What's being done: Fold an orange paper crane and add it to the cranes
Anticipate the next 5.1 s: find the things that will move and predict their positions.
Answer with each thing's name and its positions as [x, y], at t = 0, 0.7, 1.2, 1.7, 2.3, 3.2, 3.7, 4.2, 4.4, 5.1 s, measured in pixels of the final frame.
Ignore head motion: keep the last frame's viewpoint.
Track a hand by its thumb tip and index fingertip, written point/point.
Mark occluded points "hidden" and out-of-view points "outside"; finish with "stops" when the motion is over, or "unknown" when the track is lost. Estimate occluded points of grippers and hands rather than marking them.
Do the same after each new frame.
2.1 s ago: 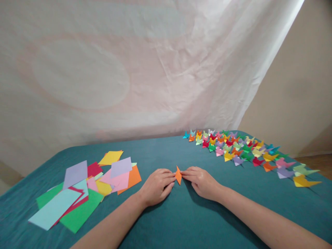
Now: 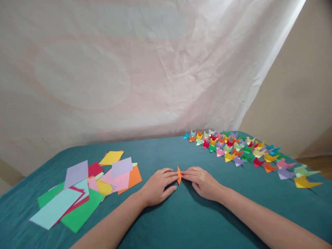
left hand: [176, 188]/[183, 178] [173, 183]/[178, 170] [175, 185]/[180, 175] [176, 187]/[180, 175] [178, 189]/[181, 174] [179, 191]/[181, 176] [178, 194]/[182, 180] [177, 200]/[182, 183] [177, 201]/[181, 178] [178, 196]/[180, 179]
right hand: [194, 181]/[180, 179] [194, 181]/[179, 177] [192, 179]/[179, 175] [192, 180]/[178, 176] [192, 180]/[178, 176] [191, 179]/[180, 176] [192, 179]/[180, 176] [191, 179]/[179, 174] [191, 179]/[178, 174] [187, 182]/[176, 177]

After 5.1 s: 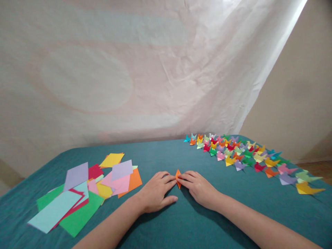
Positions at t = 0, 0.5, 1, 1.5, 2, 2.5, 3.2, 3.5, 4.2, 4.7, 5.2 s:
left hand: [178, 201]/[181, 183] [175, 190]/[180, 181] [177, 191]/[180, 181] [177, 191]/[181, 180] [178, 187]/[181, 182] [175, 177]/[178, 179] [175, 177]/[176, 177] [175, 177]/[176, 172] [177, 183]/[178, 184] [177, 181]/[178, 183] [177, 179]/[177, 180]
right hand: [188, 186]/[176, 181] [187, 186]/[175, 181] [185, 190]/[176, 186] [186, 187]/[177, 186] [183, 180]/[180, 179] [180, 177]/[182, 175] [180, 178]/[183, 175] [180, 179]/[183, 175] [182, 182]/[181, 185] [183, 182]/[180, 183] [183, 178]/[182, 180]

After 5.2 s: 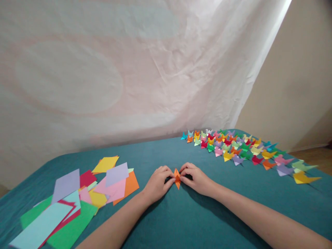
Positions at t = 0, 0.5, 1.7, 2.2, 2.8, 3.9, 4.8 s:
left hand: [175, 180]/[176, 181] [175, 177]/[174, 179] [173, 185]/[181, 179] stops
right hand: [181, 178]/[181, 181] [181, 176]/[182, 179] [180, 176]/[182, 178] [184, 181]/[178, 180] [183, 184]/[178, 182] [186, 185]/[178, 181] [186, 185]/[178, 182]

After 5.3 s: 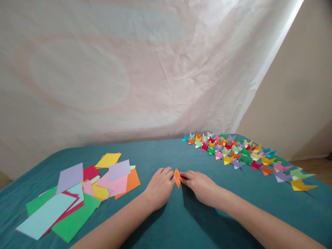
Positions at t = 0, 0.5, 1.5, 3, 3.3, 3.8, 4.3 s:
left hand: [174, 183]/[177, 181] [174, 183]/[177, 182] [175, 179]/[175, 172] [179, 178]/[176, 170] [179, 175]/[179, 172] [180, 175]/[176, 173] [178, 181]/[182, 177]
right hand: [189, 185]/[179, 182] [186, 183]/[179, 183] [182, 179]/[182, 178] [182, 179]/[182, 182] [180, 182]/[181, 182] [184, 177]/[184, 179] [188, 178]/[183, 180]

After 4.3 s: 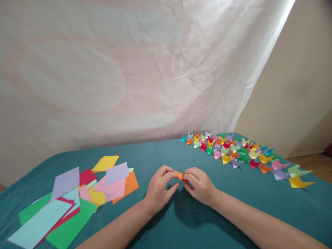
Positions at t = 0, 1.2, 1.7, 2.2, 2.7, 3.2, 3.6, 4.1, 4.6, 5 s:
left hand: [177, 183]/[180, 179] [174, 184]/[175, 184] [175, 180]/[175, 183] [175, 179]/[172, 181] [173, 183]/[179, 181] [175, 186]/[180, 184] [176, 186]/[180, 183] [177, 187]/[180, 183] [175, 186]/[178, 182] [173, 187]/[177, 184]
right hand: [187, 180]/[181, 181] [181, 182]/[181, 185] [180, 180]/[183, 185] [180, 179]/[182, 182] [180, 179]/[182, 182] [180, 179]/[182, 182] [180, 179]/[182, 181] [181, 180]/[181, 179] [184, 179]/[180, 179] [181, 185]/[177, 186]

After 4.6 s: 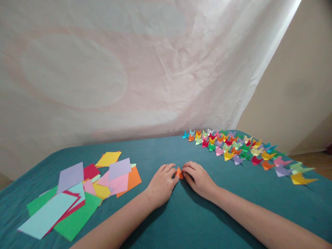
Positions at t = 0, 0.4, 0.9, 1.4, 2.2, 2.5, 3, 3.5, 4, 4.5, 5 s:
right hand: [186, 175]/[182, 175] [183, 181]/[180, 181] [183, 181]/[181, 183] [185, 181]/[180, 179] [188, 180]/[181, 181] [189, 180]/[183, 182] [187, 177]/[184, 177] [182, 176]/[182, 175] [182, 174]/[180, 177] [182, 178]/[180, 177] [182, 177]/[181, 178]

